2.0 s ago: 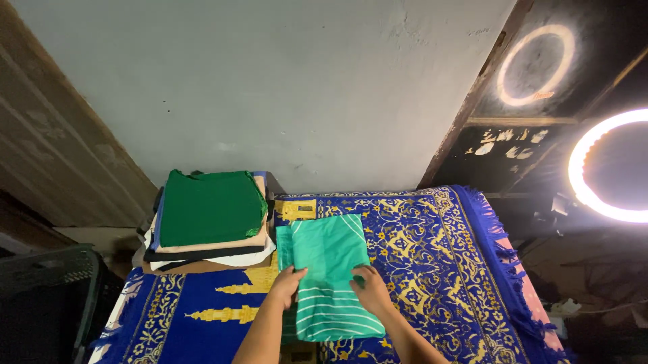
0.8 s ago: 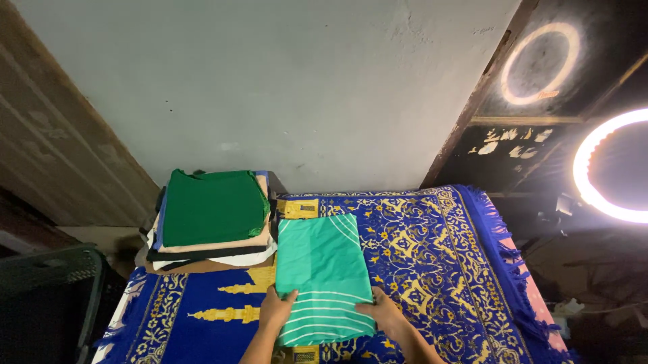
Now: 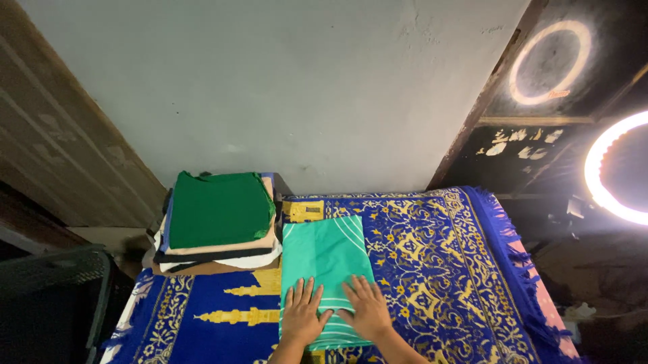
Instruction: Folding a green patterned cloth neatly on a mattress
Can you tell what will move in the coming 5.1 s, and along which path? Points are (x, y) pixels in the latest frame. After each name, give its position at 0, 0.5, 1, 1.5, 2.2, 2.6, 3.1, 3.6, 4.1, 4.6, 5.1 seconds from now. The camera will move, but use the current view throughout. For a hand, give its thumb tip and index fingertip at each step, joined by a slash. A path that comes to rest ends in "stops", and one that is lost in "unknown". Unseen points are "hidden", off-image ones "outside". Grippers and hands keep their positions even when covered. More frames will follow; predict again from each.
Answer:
green cloth with white curved stripes: (325, 279) (325, 272) (322, 258) (324, 257) (327, 268) (327, 271) (329, 280) (341, 211) (342, 274) (341, 259) (343, 274)
left hand: (330, 309)/(322, 284) (323, 296)/(322, 272) (329, 264)/(316, 237) (324, 257)/(308, 232) (312, 292)/(309, 267) (296, 264)/(276, 248) (293, 253)/(301, 259) (310, 230)/(307, 218) (303, 307)/(312, 288) (300, 253)/(302, 256) (302, 268)/(298, 271)
right hand: (337, 309)/(345, 282) (321, 294)/(325, 268) (320, 247)/(330, 224) (328, 237)/(344, 217) (345, 279)/(353, 253) (357, 266)/(371, 245) (367, 244)/(361, 252) (387, 212)/(383, 206) (388, 290)/(381, 289) (381, 262)/(383, 267) (378, 268)/(386, 277)

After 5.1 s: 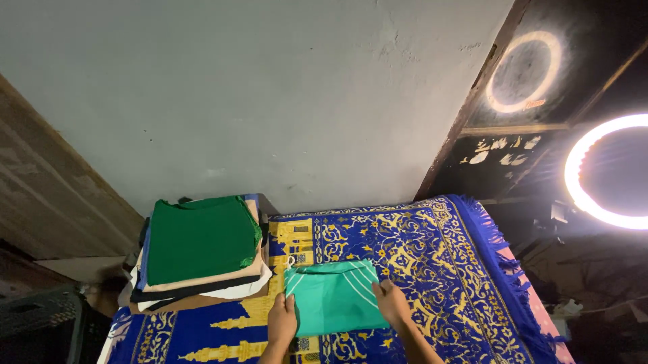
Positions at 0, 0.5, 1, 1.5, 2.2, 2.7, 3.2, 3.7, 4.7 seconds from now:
green cloth with white curved stripes: (335, 298) (335, 291) (336, 287) (332, 284) (339, 290) (339, 292) (241, 246) (186, 237) (184, 236)
left hand: (292, 295)/(287, 298) (289, 282)/(279, 280) (320, 300)/(320, 279) (328, 292)/(318, 265) (305, 283)/(288, 267) (306, 294)/(300, 298) (201, 251)/(200, 252) (179, 239)/(165, 219) (192, 233)/(171, 216)
right hand: (371, 289)/(380, 298) (373, 272)/(381, 276) (319, 298)/(320, 274) (328, 279)/(341, 255) (375, 294)/(391, 274) (375, 291)/(375, 290) (295, 244)/(295, 236) (224, 236)/(236, 212) (201, 234)/(222, 206)

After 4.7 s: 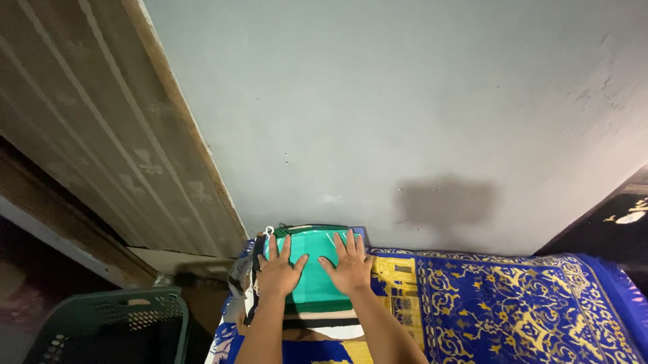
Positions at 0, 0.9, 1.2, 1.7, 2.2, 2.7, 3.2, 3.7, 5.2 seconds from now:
green cloth with white curved stripes: (313, 265) (335, 269) (357, 269) stops
second green cloth with white stripes: hidden hidden hidden outside outside outside outside outside (475, 329)
left hand: (308, 258)/(287, 236) (326, 286)/(305, 266) (395, 356)/(375, 319) outside outside outside outside outside (374, 305)/(361, 295)
right hand: (319, 260)/(337, 234) (384, 321)/(396, 301) (424, 362)/(436, 336) outside outside outside outside outside (570, 340)/(599, 336)

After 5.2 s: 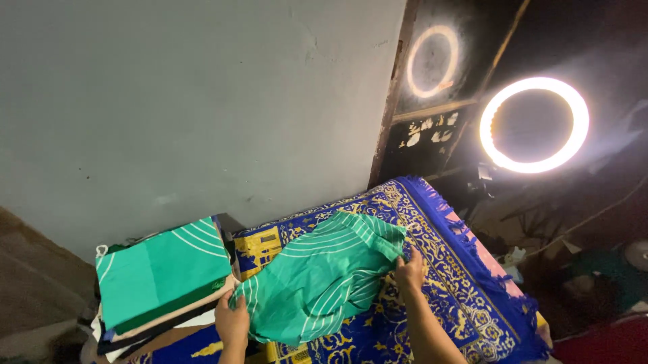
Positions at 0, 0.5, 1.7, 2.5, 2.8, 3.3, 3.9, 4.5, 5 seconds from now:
second green cloth with white stripes: (319, 278) (307, 276) (284, 298) (286, 300) (301, 294) stops
left hand: (242, 295)/(230, 291) (312, 289)/(311, 289) (309, 313)/(310, 309) (328, 295)/(329, 268) (292, 270)/(298, 270) (292, 268)/(293, 266) (308, 278)/(313, 264) (298, 274)/(291, 261) (301, 280)/(269, 269)
right hand: (398, 256)/(414, 244) (316, 319)/(310, 304) (326, 289)/(337, 275) (340, 307)/(339, 290) (374, 277)/(368, 262) (384, 262)/(385, 256) (331, 270)/(329, 263) (332, 300)/(325, 296) (345, 304)/(339, 297)

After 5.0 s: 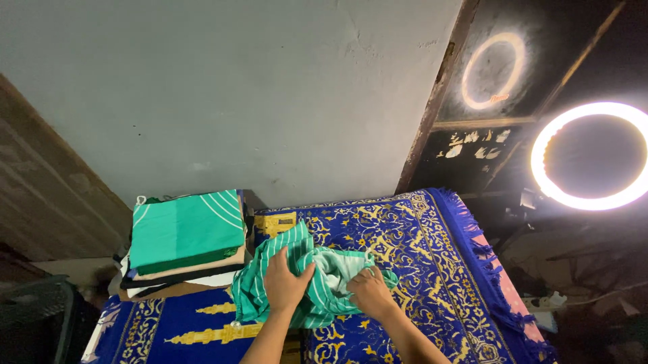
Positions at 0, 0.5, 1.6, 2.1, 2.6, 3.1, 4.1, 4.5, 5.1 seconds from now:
second green cloth with white stripes: (312, 277) (305, 277) (313, 276) (307, 275) (310, 277) (315, 276) (353, 277) stops
left hand: (313, 264)/(285, 247) (294, 275)/(294, 268) (288, 247)/(291, 248) (283, 252)/(278, 225) (279, 240)/(282, 234) (295, 249)/(290, 245) (292, 306)/(282, 272) (271, 286)/(266, 285) (293, 274)/(284, 260)
right hand: (353, 298)/(349, 290) (370, 282)/(364, 279) (387, 270)/(392, 268) (361, 300)/(363, 290) (375, 294)/(384, 287) (398, 272)/(403, 268) (450, 271)/(449, 269) (353, 279)/(356, 261) (356, 288)/(358, 275)

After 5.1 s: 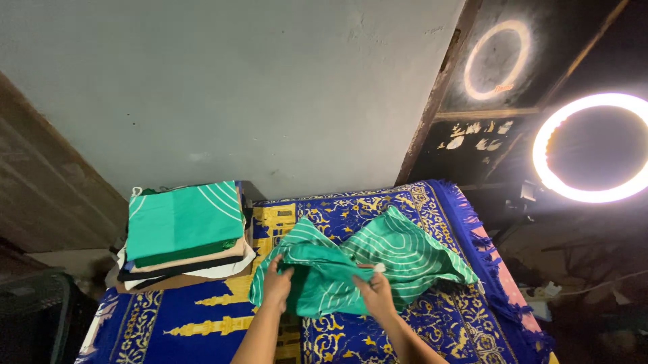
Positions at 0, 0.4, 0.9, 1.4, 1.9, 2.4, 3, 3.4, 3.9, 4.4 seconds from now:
second green cloth with white stripes: (349, 268) (356, 268) (359, 266) (361, 265) (356, 264) (329, 272) (326, 248) (330, 248) (332, 259) (329, 266)
left hand: (292, 268)/(283, 255) (291, 265)/(288, 264) (267, 243)/(261, 234) (348, 273)/(347, 265) (353, 276)/(358, 266) (351, 254)/(363, 251) (235, 221)/(233, 217) (223, 224)/(220, 221) (241, 232)/(236, 228) (245, 237)/(241, 232)
right hand: (355, 282)/(357, 269) (391, 286)/(385, 272) (378, 283)/(386, 281) (428, 261)/(439, 260) (446, 249)/(447, 246) (371, 259)/(368, 245) (426, 243)/(430, 237) (432, 221)/(434, 213) (431, 224)/(430, 220) (425, 237)/(424, 237)

